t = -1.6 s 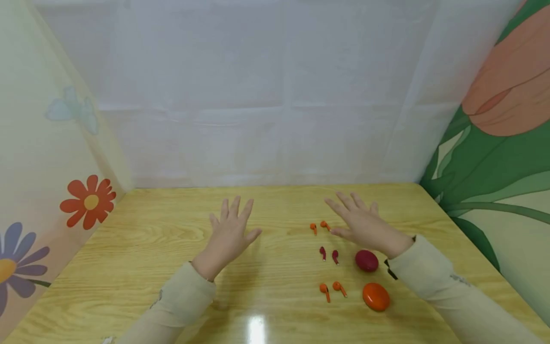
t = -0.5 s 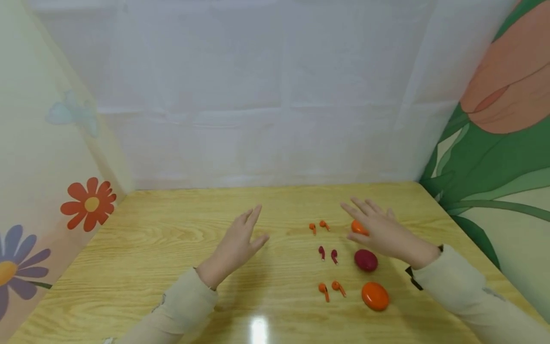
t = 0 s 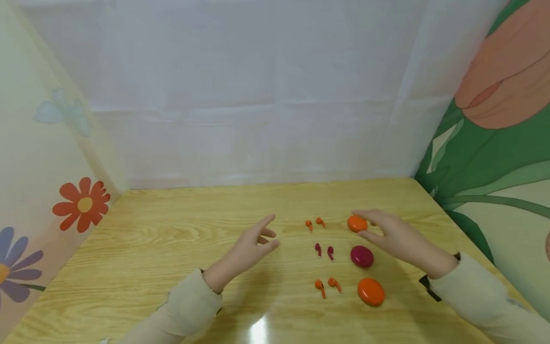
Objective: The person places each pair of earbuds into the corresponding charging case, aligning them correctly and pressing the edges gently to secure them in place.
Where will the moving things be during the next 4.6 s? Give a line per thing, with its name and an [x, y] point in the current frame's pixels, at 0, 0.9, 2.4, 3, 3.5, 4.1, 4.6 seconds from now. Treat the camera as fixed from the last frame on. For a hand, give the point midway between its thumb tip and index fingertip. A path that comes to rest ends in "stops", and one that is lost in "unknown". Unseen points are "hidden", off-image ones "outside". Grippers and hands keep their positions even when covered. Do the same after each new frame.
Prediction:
left hand: [282, 229] [304, 257] [349, 286] [360, 293] [364, 294] [371, 301] [364, 290]
right hand: [360, 225] [380, 243] [387, 273] [385, 281] [381, 288] [381, 291] [373, 286]

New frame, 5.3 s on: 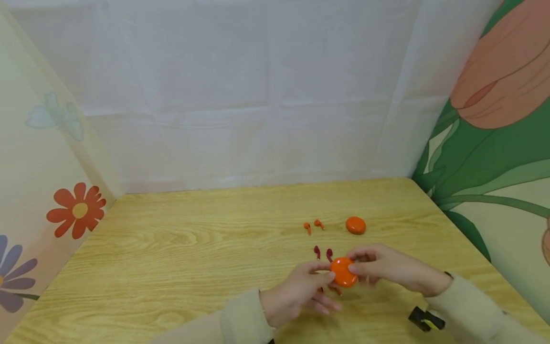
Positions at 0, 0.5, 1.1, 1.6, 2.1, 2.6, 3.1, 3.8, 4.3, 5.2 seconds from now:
large orange charging case: [344, 271] [326, 257] [314, 244] [310, 235] [308, 227] [305, 220] [303, 213] [290, 207] [283, 205] [263, 207]
left hand: [342, 274] [325, 259] [313, 243] [307, 234] [305, 226] [302, 219] [300, 210] [289, 202] [285, 206] [267, 213]
right hand: [351, 269] [334, 253] [324, 243] [320, 235] [318, 228] [316, 221] [314, 216] [301, 209] [292, 207] [273, 202]

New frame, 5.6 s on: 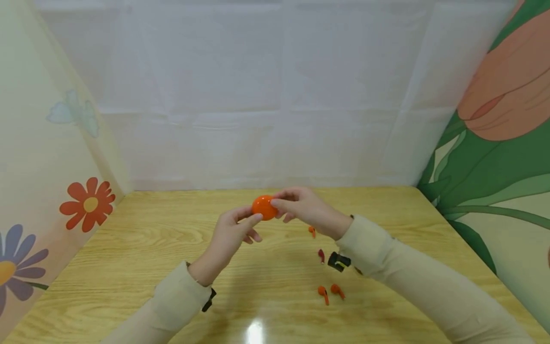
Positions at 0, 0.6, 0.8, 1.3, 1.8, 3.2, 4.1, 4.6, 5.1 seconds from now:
large orange charging case: [265, 207] [262, 208] [262, 209] [263, 208] [257, 212] [258, 215] stops
left hand: [267, 214] [263, 215] [264, 216] [264, 216] [259, 218] [259, 222] [260, 225] stops
right hand: [274, 203] [268, 205] [266, 202] [276, 201] [302, 218] [338, 275] [337, 287] [336, 291] [337, 293]

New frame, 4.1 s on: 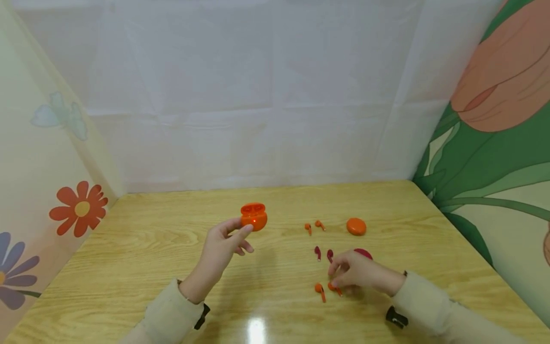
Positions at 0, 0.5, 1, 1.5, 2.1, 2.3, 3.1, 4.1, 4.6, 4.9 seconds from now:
large orange charging case: [253, 217] [253, 218] [253, 218] [254, 220] [256, 221] [256, 221] [260, 223] [262, 224] stops
orange earbud: [334, 288] [334, 288] [334, 287] [330, 270] [312, 244] [308, 237] [287, 219] [274, 217] [266, 209] [263, 207]
left hand: [256, 224] [254, 225] [256, 226] [257, 228] [258, 229] [259, 229] [262, 230] stops
right hand: [334, 284] [333, 288] [334, 290] [331, 272] [313, 249] [309, 243] [287, 222] [274, 220] [268, 214] [263, 214]

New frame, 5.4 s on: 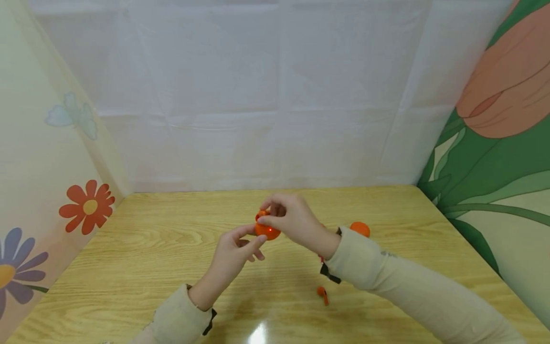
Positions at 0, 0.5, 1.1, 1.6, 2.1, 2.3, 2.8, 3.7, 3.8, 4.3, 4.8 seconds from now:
right hand: [262, 219] [262, 222] [268, 218] [272, 220] [275, 224] [277, 222] [295, 223] [319, 246] [320, 251] [325, 267] [322, 282]

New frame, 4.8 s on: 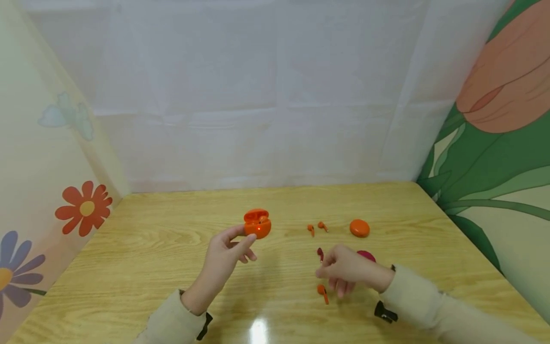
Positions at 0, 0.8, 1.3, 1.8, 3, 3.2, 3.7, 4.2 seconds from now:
orange earbud: [322, 292] [325, 297] [326, 299] [319, 286] [307, 257] [303, 253] [293, 243] [286, 235]
right hand: [323, 281] [326, 296] [325, 296] [320, 282] [308, 256] [305, 251] [294, 242] [285, 234]

